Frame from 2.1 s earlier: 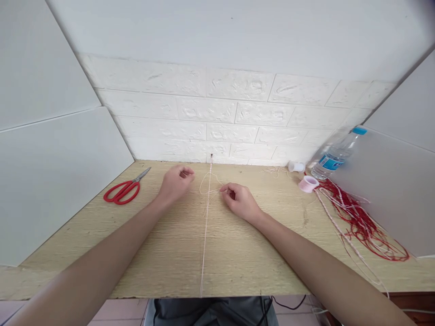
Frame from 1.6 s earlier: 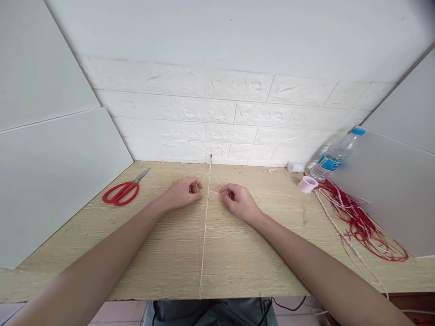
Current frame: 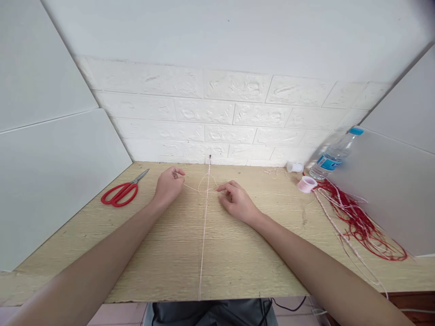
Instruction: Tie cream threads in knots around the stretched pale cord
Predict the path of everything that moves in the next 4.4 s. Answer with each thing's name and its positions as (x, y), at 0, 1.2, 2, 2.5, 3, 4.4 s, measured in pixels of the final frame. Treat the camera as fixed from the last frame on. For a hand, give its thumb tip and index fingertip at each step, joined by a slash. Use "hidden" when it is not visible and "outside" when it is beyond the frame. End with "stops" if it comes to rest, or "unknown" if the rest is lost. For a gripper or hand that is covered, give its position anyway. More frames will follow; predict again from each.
thin cream thread: (205, 185) (209, 185) (213, 188) (215, 189) (214, 188) (209, 186)
left hand: (184, 179)/(184, 176) (178, 188)/(184, 180) (199, 188)/(200, 186) (198, 188)/(200, 187) (199, 188)/(200, 188) (198, 183)/(194, 189)
right hand: (224, 198)/(218, 192) (227, 197)/(225, 188) (229, 193)/(227, 189) (229, 190)/(228, 182) (227, 197)/(224, 194) (225, 198)/(224, 200)

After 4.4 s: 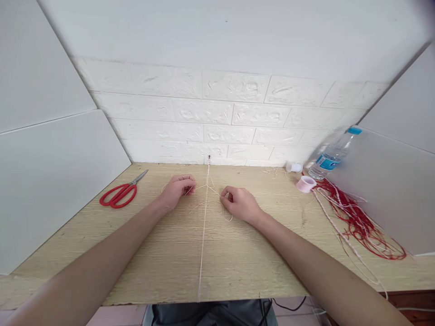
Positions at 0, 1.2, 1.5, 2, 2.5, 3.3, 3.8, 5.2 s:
left hand: (197, 183)/(193, 190) (204, 191)/(203, 195) (204, 192)/(197, 198) (199, 195)/(193, 199) (198, 194)/(192, 198) (196, 189)/(192, 196) (195, 188)/(189, 194) (201, 185)/(199, 192)
right hand: (225, 199)/(224, 200) (223, 199)/(222, 201) (223, 199)/(222, 200) (223, 199)/(224, 201) (225, 197)/(227, 201) (229, 190)/(231, 194) (233, 192)/(235, 196) (228, 188)/(232, 185)

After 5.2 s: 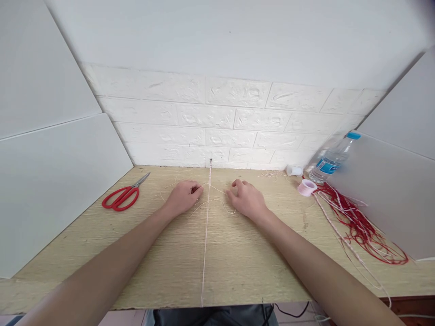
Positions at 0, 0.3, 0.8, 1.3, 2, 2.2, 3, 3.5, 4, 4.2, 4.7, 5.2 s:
thin cream thread: (212, 187) (211, 184) (208, 184) stops
left hand: (204, 188)/(201, 195) (204, 188)/(201, 195) (203, 188)/(199, 195) (200, 186)/(198, 194) (193, 182)/(190, 188) (195, 180)/(191, 172) (200, 184)/(204, 183) (199, 185)/(200, 178) (205, 179)/(206, 175) (206, 180)/(207, 179) (207, 180)/(202, 187) (205, 181)/(201, 189)
right hand: (230, 191)/(234, 188) (219, 181)/(219, 185) (214, 188)/(217, 193) (215, 186)/(219, 191) (219, 184)/(221, 188) (218, 186)/(217, 184) (216, 185)/(210, 184) (218, 183)/(215, 177) (213, 181)/(212, 180) (212, 181)/(213, 184) stops

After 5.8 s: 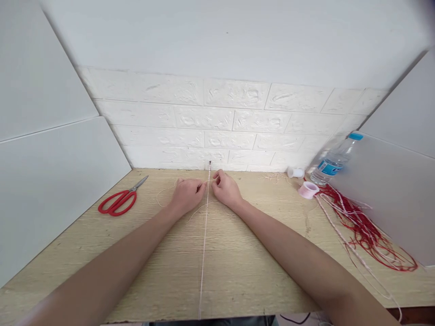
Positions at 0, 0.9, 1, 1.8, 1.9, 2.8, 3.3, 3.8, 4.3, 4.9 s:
thin cream thread: (209, 183) (209, 187) (209, 188) (208, 187) (208, 187) (209, 190) (209, 189) (211, 189) (214, 194) (219, 195)
left hand: (206, 183)/(198, 194) (210, 195)/(201, 204) (211, 196)/(202, 206) (206, 188)/(211, 185) (206, 189)/(210, 190) (202, 182)/(195, 194) (204, 183)/(196, 195) (203, 184)/(193, 194) stops
right hand: (215, 183)/(214, 179) (209, 189)/(218, 196) (211, 190)/(216, 196) (213, 192)/(210, 192) (213, 191)/(210, 191) (219, 197)/(215, 201) (220, 190)/(216, 194) (223, 189)/(215, 191) (230, 204)/(224, 207) (245, 201)/(244, 212)

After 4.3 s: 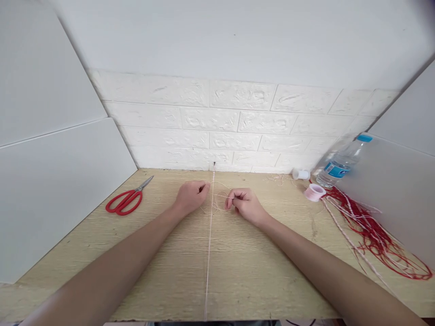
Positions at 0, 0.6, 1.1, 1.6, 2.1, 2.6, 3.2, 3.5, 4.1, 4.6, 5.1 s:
right hand: (235, 205)/(229, 208) (250, 202)/(249, 213) (253, 209)/(259, 212) (255, 192)/(257, 190) (252, 192)/(255, 194) (249, 192)/(253, 193) stops

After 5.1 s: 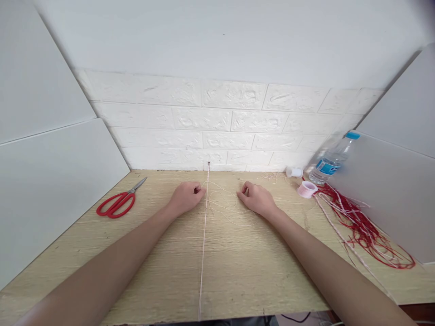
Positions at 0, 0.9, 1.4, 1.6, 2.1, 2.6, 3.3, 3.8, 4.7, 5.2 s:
left hand: (204, 190)/(195, 196) (204, 190)/(195, 196) (205, 188)/(195, 196) (206, 188)/(195, 196) (205, 188)/(195, 196) (205, 188)/(196, 196) (207, 188)/(208, 186) (213, 196)/(212, 194) (213, 194)/(212, 196) (213, 195)/(211, 200)
right hand: (240, 192)/(245, 194) (225, 211)/(228, 206) (227, 209)/(231, 210) (226, 208)/(231, 210) (226, 206)/(231, 209) (227, 206)/(231, 209) (226, 208)/(230, 209) stops

